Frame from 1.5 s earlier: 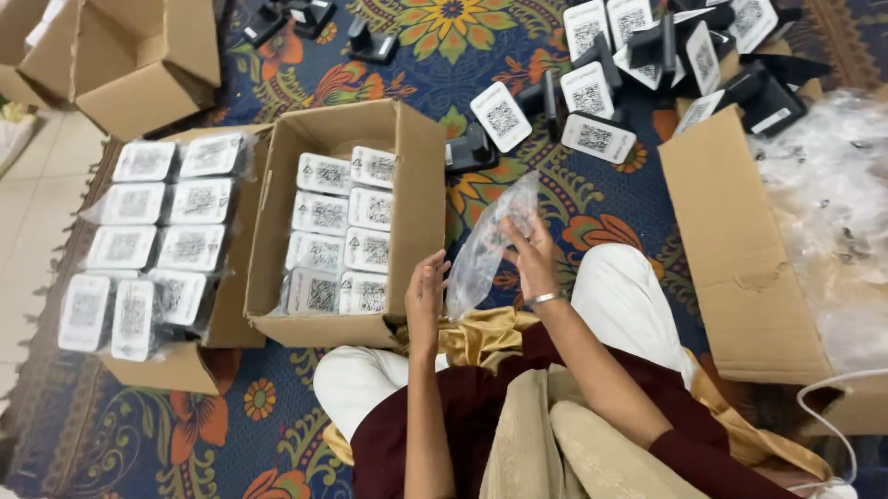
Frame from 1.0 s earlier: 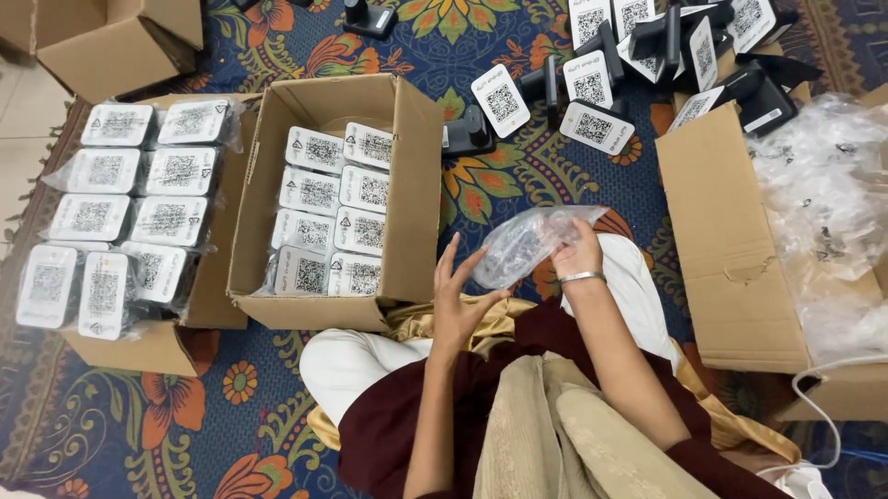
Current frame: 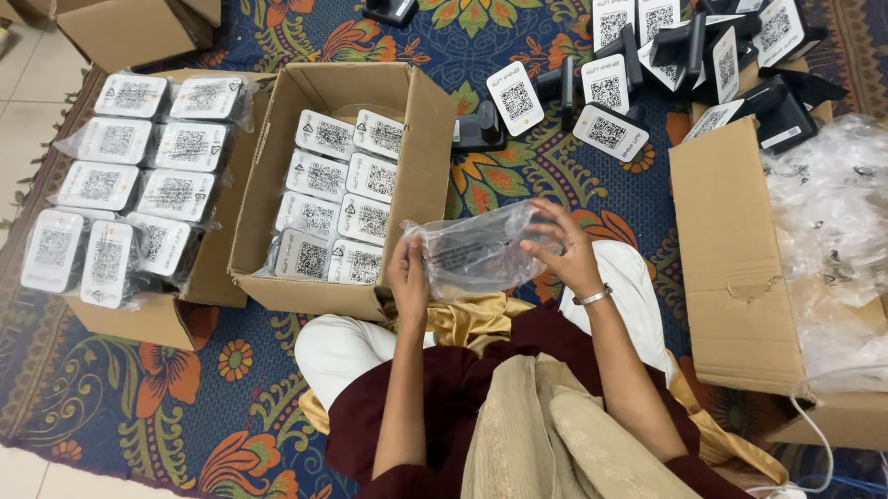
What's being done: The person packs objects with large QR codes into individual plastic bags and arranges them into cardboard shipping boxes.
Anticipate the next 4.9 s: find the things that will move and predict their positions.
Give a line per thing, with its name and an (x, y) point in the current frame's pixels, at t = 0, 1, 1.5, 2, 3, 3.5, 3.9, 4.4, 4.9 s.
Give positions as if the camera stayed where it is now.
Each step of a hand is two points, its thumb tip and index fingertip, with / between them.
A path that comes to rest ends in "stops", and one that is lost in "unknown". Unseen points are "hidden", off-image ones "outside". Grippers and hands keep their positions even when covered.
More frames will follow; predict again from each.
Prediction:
clear plastic bag: (479, 251) (475, 259) (495, 263) (512, 237) (490, 227) (486, 221) (475, 214) (462, 213) (461, 239)
black stand with white QR code face: (477, 130) (477, 130) (477, 130) (477, 130) (477, 130) (477, 130) (471, 142) (507, 247) (511, 243)
left hand: (413, 241)/(428, 242) (403, 243)/(415, 250) (424, 236)/(430, 251) (429, 233)/(438, 237) (526, 272)/(524, 242) (487, 250)/(501, 230) (461, 230)/(472, 202) (456, 222)/(451, 206) (448, 242)/(444, 223)
right hand: (520, 245)/(535, 208) (532, 241)/(533, 245) (535, 244)/(525, 222) (576, 221)/(562, 200) (564, 238)/(533, 232) (499, 178)/(502, 155) (485, 138)/(487, 108) (515, 234)/(488, 215) (500, 280)/(532, 232)

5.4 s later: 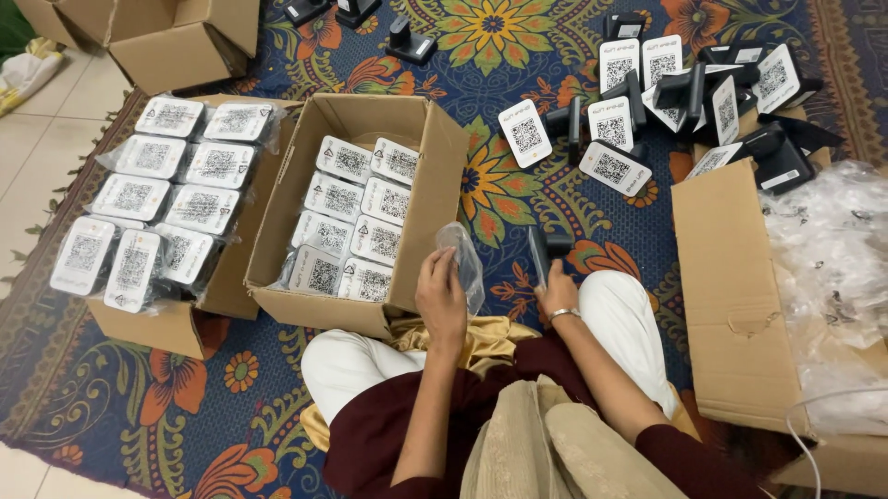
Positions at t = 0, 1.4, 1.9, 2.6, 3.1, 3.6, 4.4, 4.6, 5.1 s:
clear plastic bag: (463, 266) (484, 256) (503, 270) (500, 266) (496, 256) (504, 258) (499, 281) (507, 290) (529, 258)
black stand with white QR code face: (544, 252) (545, 263) (502, 273) (498, 282) (490, 277) (497, 280) (501, 287) (509, 292) (531, 261)
left hand: (451, 265)/(450, 249) (500, 280)/(518, 239) (551, 300)/(573, 260) (469, 277)/(495, 245) (469, 219)/(466, 220) (478, 240)/(471, 218) (503, 259)/(500, 234) (518, 300)/(519, 267) (515, 249)/(500, 246)
right hand: (539, 284)/(555, 265) (580, 252)/(569, 261) (542, 277)/(540, 273) (502, 245)/(501, 244) (550, 252)/(549, 247) (526, 260)/(544, 230) (506, 258)/(506, 255) (518, 261)/(521, 260) (537, 276)/(535, 278)

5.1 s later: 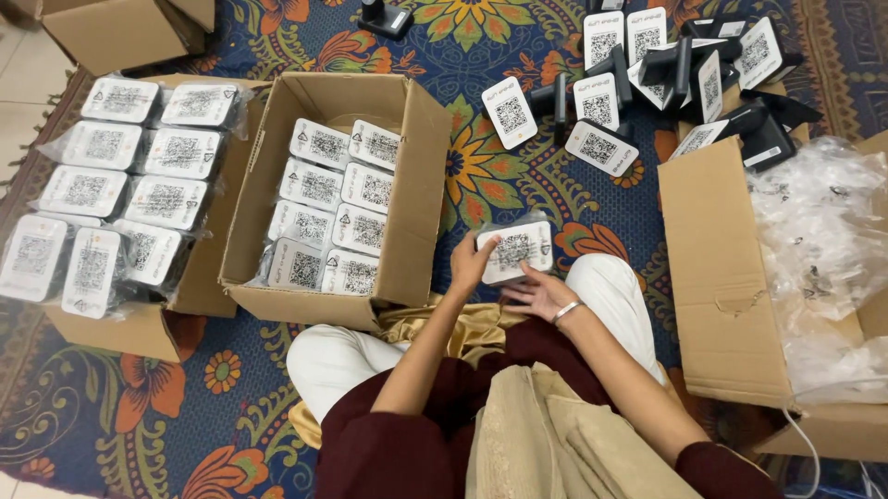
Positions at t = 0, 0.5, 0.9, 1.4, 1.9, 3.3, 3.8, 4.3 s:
clear plastic bag: (513, 248) (400, 217) (298, 183) (312, 187) (305, 180) (299, 218) stops
black stand with white QR code face: (515, 251) (400, 219) (303, 183) (316, 188) (306, 179) (300, 219) stops
left hand: (499, 239)/(483, 236) (408, 254)/(388, 230) (332, 202)/(312, 204) (333, 218)/(315, 221) (324, 174)/(320, 167) (434, 164)/(411, 124) (615, 178)/(608, 147) (715, 238)/(716, 207)
right hand: (521, 265)/(519, 267) (417, 239)/(426, 182) (373, 267)/(368, 229) (371, 266)/(367, 232) (374, 264)/(373, 233) (375, 272)/(370, 236) (632, 190)/(631, 184) (702, 269)/(698, 260)

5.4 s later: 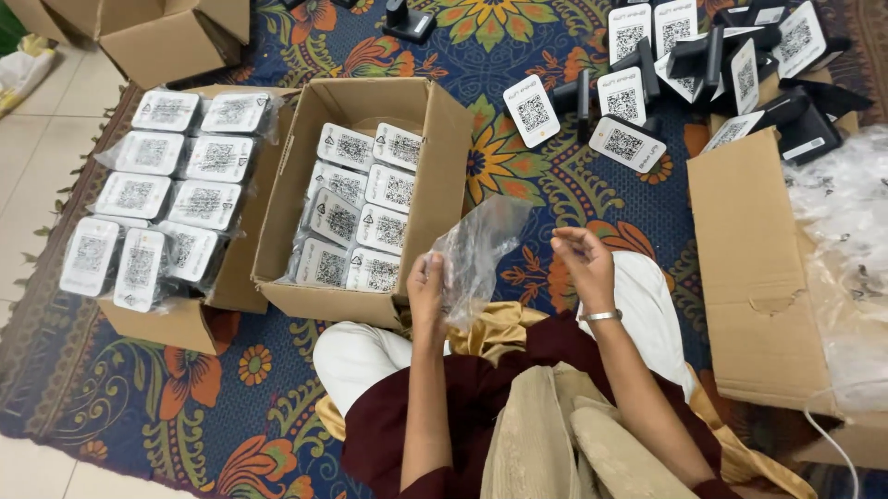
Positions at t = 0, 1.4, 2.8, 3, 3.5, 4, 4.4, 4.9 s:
clear plastic bag: (476, 254) (528, 252) (535, 233) (544, 243) (552, 243) (524, 229) (509, 254) (494, 264)
black stand with white QR code face: (627, 144) (627, 144) (627, 144) (627, 144) (627, 144) (618, 168) (581, 221) (589, 209)
left hand: (435, 255)/(444, 260) (437, 194)/(449, 189) (592, 283)/(577, 245) (574, 274)/(584, 248) (517, 221)/(530, 209) (501, 201)/(503, 197) (491, 219)/(496, 208) (473, 212)/(471, 211)
right hand: (554, 240)/(558, 233) (602, 247)/(567, 212) (627, 241)/(590, 210) (629, 239)/(588, 215) (621, 179)/(600, 186) (591, 158)/(612, 144) (567, 207)/(576, 186) (619, 217)/(602, 210)

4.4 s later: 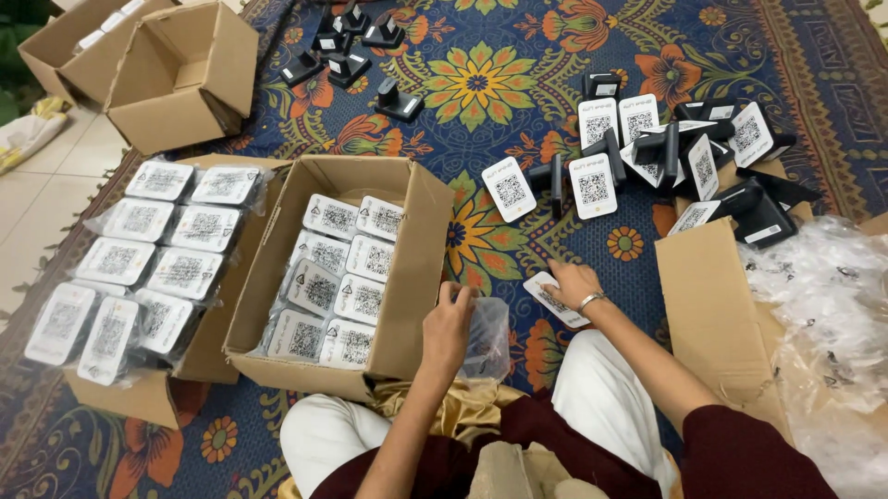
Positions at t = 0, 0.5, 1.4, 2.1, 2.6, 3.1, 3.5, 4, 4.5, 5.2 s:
clear plastic bag: (484, 340) (467, 353) (463, 340) (473, 308) (493, 320) (493, 348) (492, 339) (495, 340) (496, 356) (515, 367)
black stand with white QR code face: (558, 298) (563, 298) (527, 338) (492, 324) (484, 323) (489, 369) (486, 366) (488, 371) (491, 375) (513, 373)
left hand: (466, 303)/(471, 292) (448, 301)/(445, 299) (506, 316)/(497, 315) (547, 326)/(541, 321) (533, 328)/(529, 315) (468, 324)/(480, 317) (461, 313)/(470, 306) (449, 310)/(441, 283) (494, 325)/(489, 311) (519, 367)/(514, 336)
right hand: (544, 284)/(553, 264) (590, 306)/(575, 296) (561, 321)/(549, 323) (538, 337)/(528, 330) (517, 308)/(526, 316) (491, 315)/(502, 322) (528, 351)/(525, 341) (538, 315)/(551, 271) (515, 343)/(509, 336) (520, 328)/(526, 328)

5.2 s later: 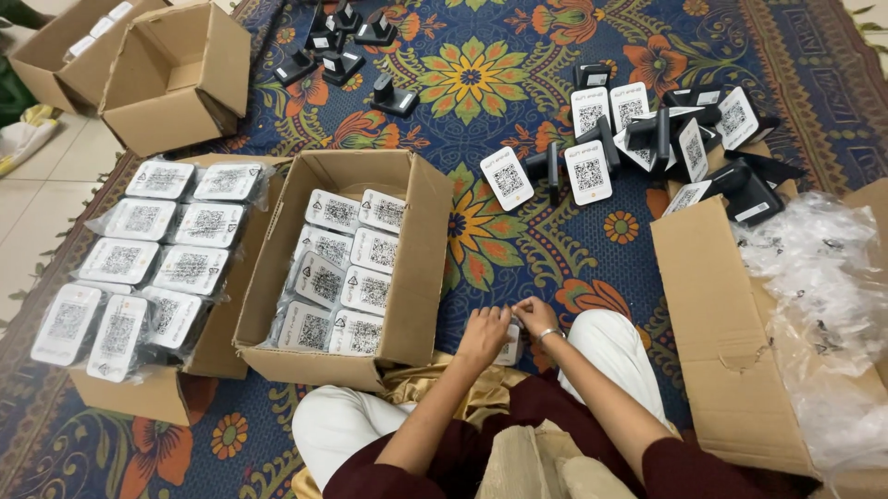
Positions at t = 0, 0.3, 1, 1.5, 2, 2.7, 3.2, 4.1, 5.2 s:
clear plastic bag: (508, 342) (506, 294) (326, 250) (322, 192) (334, 204) (323, 215) (329, 218) (331, 226) (325, 233)
black stand with white QR code face: (506, 347) (506, 297) (329, 251) (329, 195) (335, 206) (326, 216) (332, 220) (334, 228) (328, 236)
left hand: (512, 340)/(506, 311) (493, 284)/(477, 287) (348, 273)/(333, 264) (347, 223)/(318, 220) (352, 215)/(334, 190) (352, 202)/(354, 184) (343, 238)/(319, 215) (332, 251)/(315, 215) (475, 223)/(470, 206)
right hand: (513, 306)/(518, 307) (531, 313)/(545, 316) (371, 310)/(373, 244) (406, 344)/(373, 305) (402, 339)/(368, 304) (407, 335)/(372, 304) (406, 341)/(372, 308) (406, 346)/(377, 313) (469, 305)/(450, 273)

